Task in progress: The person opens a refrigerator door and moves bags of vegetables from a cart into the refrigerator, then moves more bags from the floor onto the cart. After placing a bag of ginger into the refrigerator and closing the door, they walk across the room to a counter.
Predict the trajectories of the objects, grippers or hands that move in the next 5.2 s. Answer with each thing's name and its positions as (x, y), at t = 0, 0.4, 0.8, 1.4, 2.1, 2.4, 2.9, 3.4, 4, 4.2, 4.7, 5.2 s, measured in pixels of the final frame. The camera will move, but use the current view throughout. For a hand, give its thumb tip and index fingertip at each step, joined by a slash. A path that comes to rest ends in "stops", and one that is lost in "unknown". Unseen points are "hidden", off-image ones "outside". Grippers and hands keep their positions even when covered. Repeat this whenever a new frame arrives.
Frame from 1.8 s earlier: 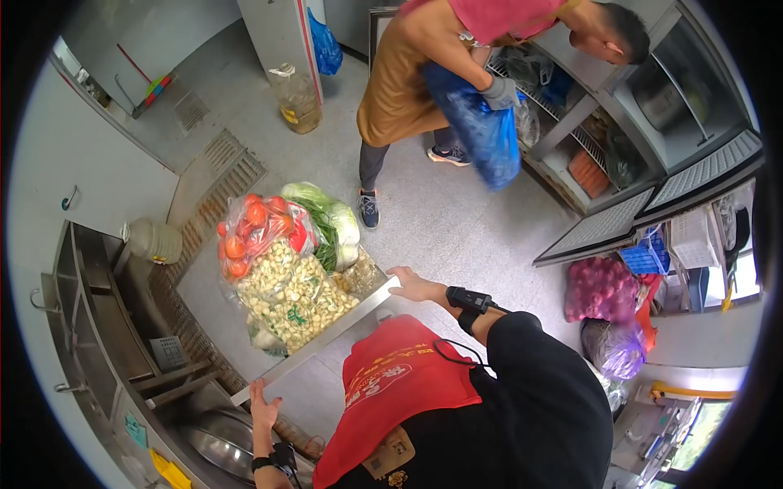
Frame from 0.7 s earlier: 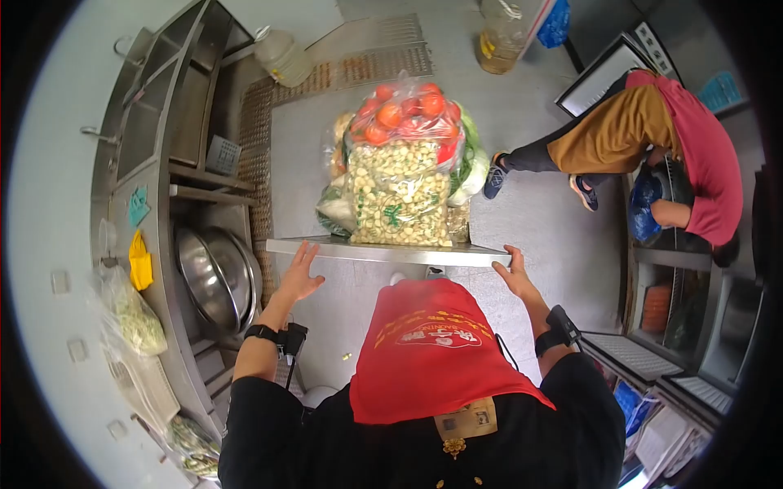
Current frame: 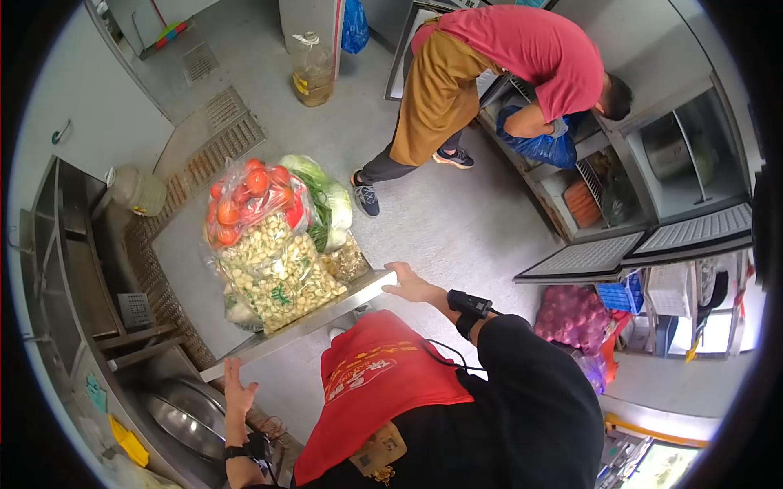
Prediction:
steel platform cart: (312, 317) (312, 317) (310, 317) (293, 326) (299, 322) (299, 324) (292, 331) (277, 342) (260, 348) (258, 340) (247, 337) (246, 329)
left hand: (255, 387)/(234, 359) (255, 387)/(235, 360) (255, 388)/(235, 360) (255, 386)/(234, 360) (255, 385)/(236, 358) (255, 385)/(235, 359) (256, 386)/(234, 361) (254, 388)/(233, 362) (237, 382)/(219, 362) (233, 380)/(217, 361) (235, 381)/(214, 359) (232, 380)/(212, 357)
right hand: (384, 289)/(388, 266) (385, 289)/(388, 266) (385, 290)/(387, 266) (385, 290)/(387, 264) (386, 289)/(386, 265) (385, 290)/(387, 265) (385, 288)/(387, 264) (380, 289)/(383, 267) (325, 294)/(318, 287) (286, 289)/(281, 286) (224, 303)/(214, 297) (230, 201)/(222, 178)

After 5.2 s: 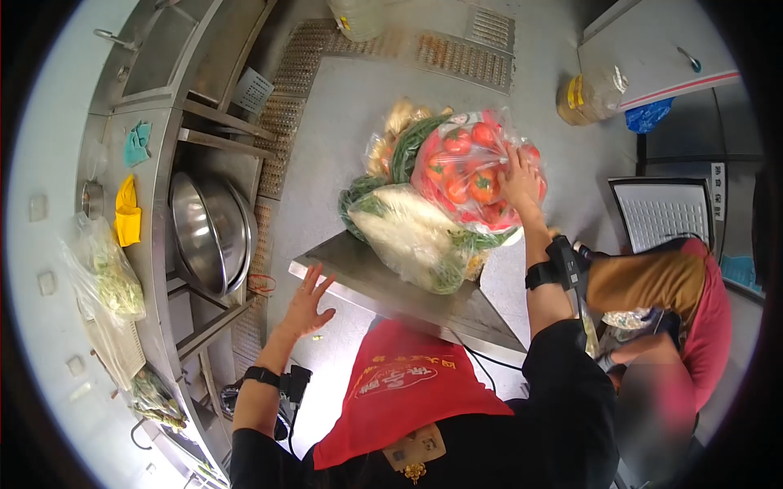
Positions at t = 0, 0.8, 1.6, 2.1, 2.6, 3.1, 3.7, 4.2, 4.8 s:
clear bag of tomatoes: (481, 165) (419, 246) (427, 247) stops
steel platform cart: (398, 291) hidden hidden (384, 295) (387, 294) (385, 290) (409, 311) (394, 313) (398, 297)
right hand: (501, 175)/(514, 148) (447, 256)/(449, 248) (445, 259)/(447, 245) (443, 257)/(445, 243) (427, 267)/(434, 253) (436, 252)/(441, 236) (637, 418)/(638, 417) (485, 330)/(484, 319) (461, 297)/(467, 264)

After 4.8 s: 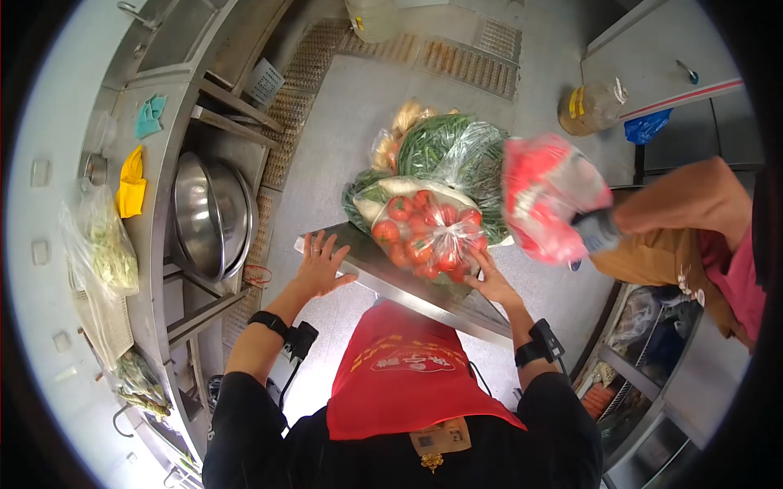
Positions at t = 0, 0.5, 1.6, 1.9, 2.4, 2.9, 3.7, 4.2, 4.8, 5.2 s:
steel platform cart: (404, 276) (403, 277) (414, 285) (430, 290) (434, 296) (432, 296) (411, 283) (402, 280) (392, 277) (387, 270)
right hand: (466, 279)/(472, 247) (449, 278)/(451, 251) (464, 306)/(467, 306) (469, 307)/(473, 307) (471, 312)/(475, 310) (472, 316)/(475, 315) (462, 292)/(473, 276) (435, 252)/(453, 218) (438, 256)/(444, 232) (432, 277)/(437, 261)

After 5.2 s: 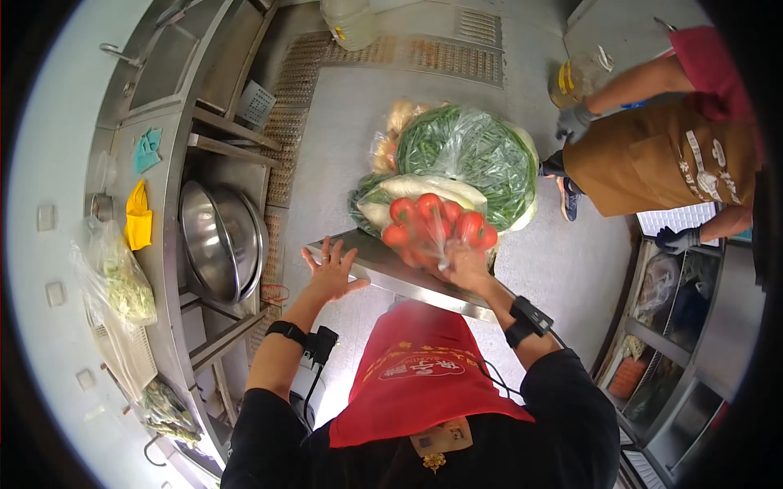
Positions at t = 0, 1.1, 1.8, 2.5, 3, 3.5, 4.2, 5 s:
clear bag of tomatoes: (437, 232) (435, 234) (444, 261) (490, 346) (578, 370) (661, 375) (618, 318) (667, 298)
steel platform cart: (399, 268) (417, 280) (483, 285) (524, 307) stops
left hand: (370, 283)/(353, 250) (370, 286)/(353, 252) (361, 285)/(351, 257) (435, 340)/(442, 312) (504, 362)/(510, 333) (557, 303)/(558, 281) (608, 309)/(600, 301) (669, 299)/(663, 292)
right hand: (444, 268)/(447, 251) (430, 267)/(435, 256) (468, 337)/(479, 329) (512, 412)/(516, 406) (620, 411)/(618, 410) (679, 392)/(680, 390) (655, 328)/(653, 327) (689, 306)/(689, 301)

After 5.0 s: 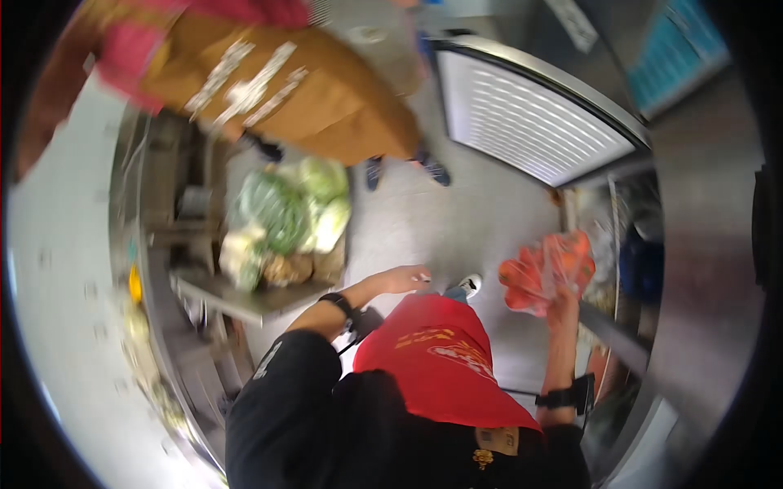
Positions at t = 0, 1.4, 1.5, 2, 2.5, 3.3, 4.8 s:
clear bag of tomatoes: (547, 273) (443, 309) (446, 309) (442, 307) (448, 305) (542, 272) hidden
steel platform cart: (275, 291) (275, 291) (245, 310) (257, 303) (268, 297) (273, 292) (273, 292)
left hand: (425, 289)/(427, 279) (278, 320)/(263, 308) (266, 322)/(251, 311) (267, 323)/(258, 313) (271, 320)/(265, 313) (470, 282)/(459, 259) (656, 216)/(661, 195)
right hand: (558, 285)/(557, 277) (466, 304)/(464, 303) (468, 306)/(465, 305) (469, 311)/(466, 308) (476, 306)/(474, 303) (550, 279)/(548, 273) (631, 285)/(633, 273)

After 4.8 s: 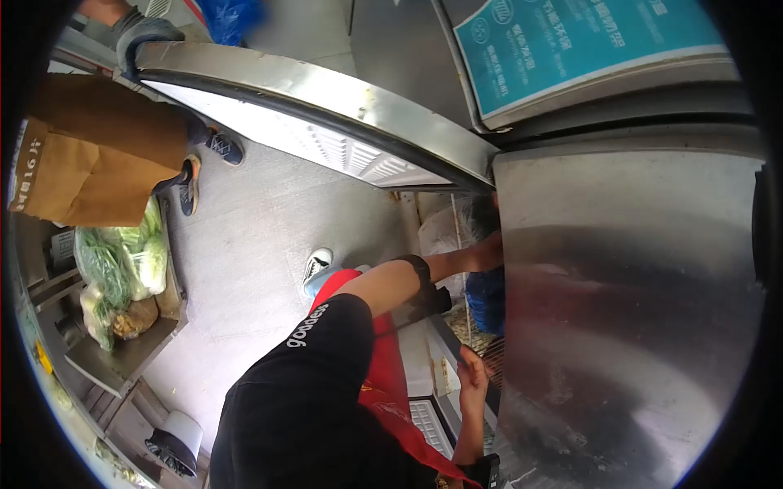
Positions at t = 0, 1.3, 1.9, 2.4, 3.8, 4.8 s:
steel platform cart: (126, 346) (126, 346) (126, 346) (126, 346) (106, 363) (83, 359)
left hand: (514, 263)/(527, 232) (225, 462)/(213, 437) (112, 417)/(97, 399) (124, 448)/(109, 435) (134, 460)/(125, 454) (63, 367)/(60, 358)
right hand: (460, 368)/(464, 351) (262, 423)/(256, 400) (86, 437)/(71, 410) unknown

